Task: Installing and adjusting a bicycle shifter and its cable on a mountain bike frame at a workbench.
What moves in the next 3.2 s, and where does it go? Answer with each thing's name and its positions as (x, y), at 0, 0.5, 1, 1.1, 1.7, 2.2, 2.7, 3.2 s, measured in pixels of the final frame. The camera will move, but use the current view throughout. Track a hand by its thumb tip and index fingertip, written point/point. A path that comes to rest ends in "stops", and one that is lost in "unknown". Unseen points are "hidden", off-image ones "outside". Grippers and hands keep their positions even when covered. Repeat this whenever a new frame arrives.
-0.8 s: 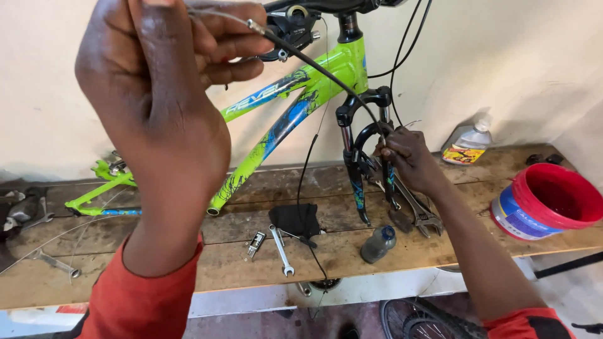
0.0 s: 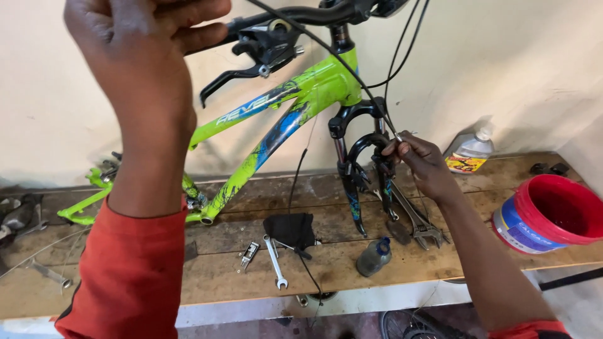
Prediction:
bicycle cable with black housing: (332, 52) (325, 41) (334, 85) (313, 78) (279, 107) (329, 102) (316, 114) (291, 124)
left hand: outside outside (235, 15)/(287, 42) (227, 27)/(270, 61) (225, 96)/(255, 123) (256, 79)/(224, 20) (247, 70)/(246, 31) (233, 74)/(242, 67)
right hand: (399, 145)/(383, 152) (397, 143)/(384, 134) (331, 114)/(331, 68) (321, 88)/(308, 72) (313, 123)/(292, 110) (316, 97)/(302, 94) (302, 110)/(288, 99) (278, 117)/(273, 99)

